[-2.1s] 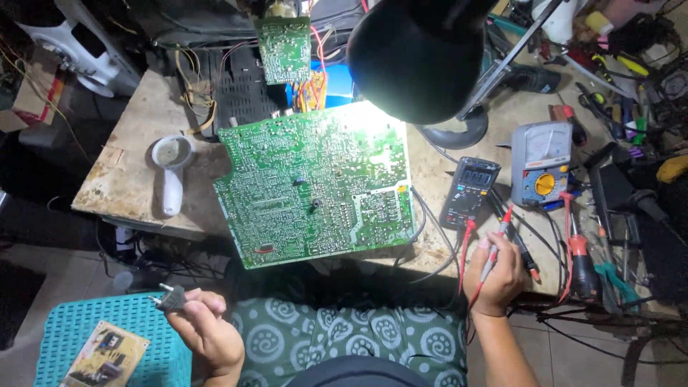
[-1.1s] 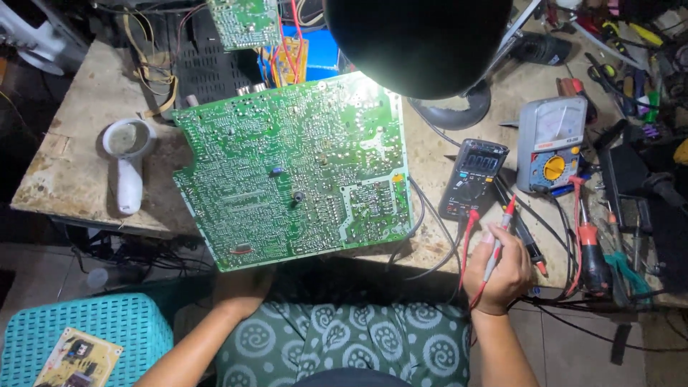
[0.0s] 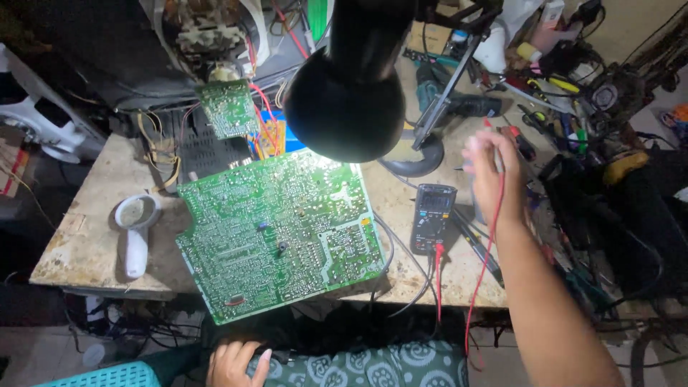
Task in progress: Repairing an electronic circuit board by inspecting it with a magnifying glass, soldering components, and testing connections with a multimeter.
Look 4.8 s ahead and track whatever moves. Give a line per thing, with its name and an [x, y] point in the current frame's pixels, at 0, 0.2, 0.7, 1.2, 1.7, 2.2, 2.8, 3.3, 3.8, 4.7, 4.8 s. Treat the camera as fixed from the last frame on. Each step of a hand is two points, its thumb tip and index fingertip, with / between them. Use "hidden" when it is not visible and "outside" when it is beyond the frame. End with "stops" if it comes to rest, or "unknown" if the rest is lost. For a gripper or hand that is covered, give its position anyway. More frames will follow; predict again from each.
white magnifying glass: [136, 229] [136, 229] [136, 229] [136, 229] [136, 229] [136, 229] [136, 229] [136, 229] [120, 239] [312, 255] [312, 256]
black desk lamp: [349, 91] [351, 81] [389, 107] [404, 102] [398, 131] stops
red and grey multimeter probe: [491, 145] [453, 113] [451, 125] [467, 136] [404, 207] [402, 198] [438, 269] [461, 259] stops
left hand: [267, 354]/[261, 345] [263, 355]/[263, 352] [257, 358]/[257, 355] [270, 315]/[192, 308] [270, 316]/[200, 308] [281, 311]/[219, 306] [195, 334]/[171, 319] [171, 323]/[155, 323] [133, 252]/[110, 258] [294, 279]/[284, 254] [293, 279]/[284, 254]
right hand: [477, 146]/[474, 140] [428, 110]/[441, 108] [419, 120]/[422, 112] [454, 124]/[450, 119] [375, 206]/[372, 190] [373, 197]/[373, 184] [429, 272]/[426, 260] [452, 263]/[455, 253] [451, 262]/[453, 253] [448, 257]/[447, 251] [448, 257]/[447, 251]

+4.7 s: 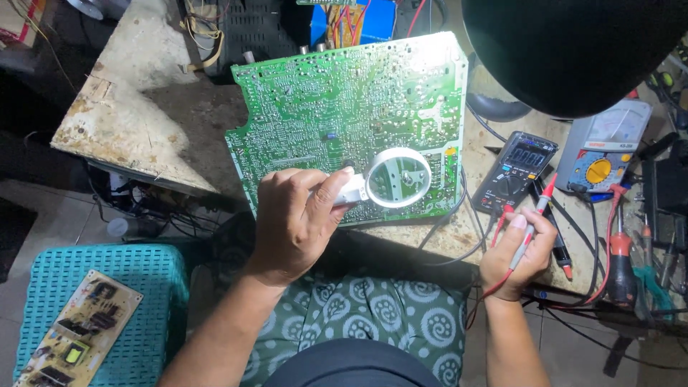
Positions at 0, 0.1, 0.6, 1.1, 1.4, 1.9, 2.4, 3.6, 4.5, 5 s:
white magnifying glass: [378, 183] [379, 184] [372, 183] [387, 188] [391, 190] [394, 187] [401, 187] [421, 198] [420, 201] [427, 201]
red and grey multimeter probe: [532, 223] [534, 222] [533, 221] [533, 223] [533, 222] [533, 222] [532, 223] [533, 217] [485, 240] [480, 239]
left hand: [348, 205]/[345, 174] [348, 204]/[346, 173] [343, 202]/[339, 173] [356, 207]/[354, 178] [360, 208]/[358, 179] [363, 208]/[362, 177] [367, 206]/[367, 176] [382, 213]/[387, 183] [380, 213]/[388, 185] [387, 210]/[393, 184]
right hand: [521, 219]/[521, 211] [521, 219]/[521, 211] [521, 219]/[519, 213] [521, 218]/[520, 212] [520, 218]/[519, 212] [520, 219]/[518, 213] [520, 219]/[518, 213] [521, 217]/[518, 210] [479, 242]/[482, 230] [456, 227]/[454, 218]

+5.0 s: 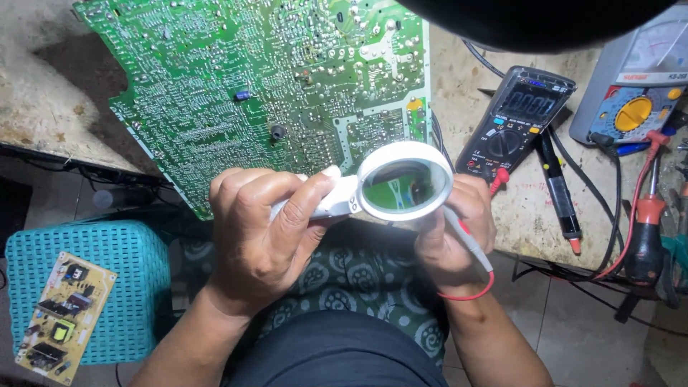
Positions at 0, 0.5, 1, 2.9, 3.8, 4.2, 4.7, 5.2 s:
white magnifying glass: [375, 190] [372, 189] [370, 188] [356, 184] [359, 192] stops
red and grey multimeter probe: [460, 229] [447, 233] [446, 234] [489, 194] stops
soldering iron: hidden hidden hidden [621, 236] [453, 239] [455, 238] [460, 238] [468, 238]
left hand: [328, 208]/[325, 175] [328, 207]/[322, 172] [328, 205]/[321, 171] [315, 200]/[307, 165] [313, 209]/[308, 173] stops
right hand: [433, 208]/[435, 189] [417, 208]/[427, 185] [417, 214]/[429, 187] [653, 313]/[644, 283] [447, 279]/[456, 251] [449, 273]/[459, 249] [458, 273]/[467, 244] [467, 270]/[480, 247]

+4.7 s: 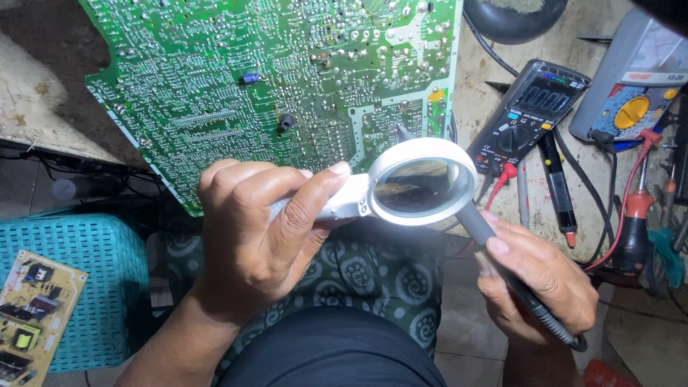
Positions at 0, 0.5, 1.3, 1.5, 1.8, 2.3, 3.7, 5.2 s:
white magnifying glass: [389, 190] [389, 191] [393, 198] [391, 196] [391, 197] [393, 200] [410, 176] [407, 198]
soldering iron: [483, 236] [490, 236] [533, 238] [529, 238] [525, 239] [551, 236] [539, 239] [541, 238]
left hand: [341, 204]/[333, 168] [338, 204]/[333, 170] [341, 211]/[340, 176] [338, 211]/[337, 176] [339, 212]/[337, 175] [344, 216]/[344, 179] [362, 194]/[354, 153] [355, 212]/[357, 177]
right hand: [480, 272]/[492, 243] [489, 268]/[504, 245] [548, 270]/[564, 256] [540, 267]/[555, 254] [530, 267]/[547, 256] [555, 274]/[577, 261] [546, 269]/[562, 254] [547, 268]/[564, 252]

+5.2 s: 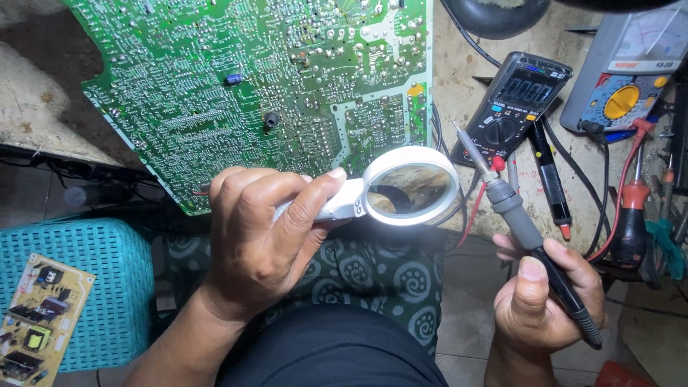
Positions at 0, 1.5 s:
white magnifying glass: [382, 193] [64, 135]
soldering iron: [527, 232] outside
left hand: [333, 208]/[332, 174] [86, 156]/[65, 152]
right hand: [532, 262]/[550, 246] outside

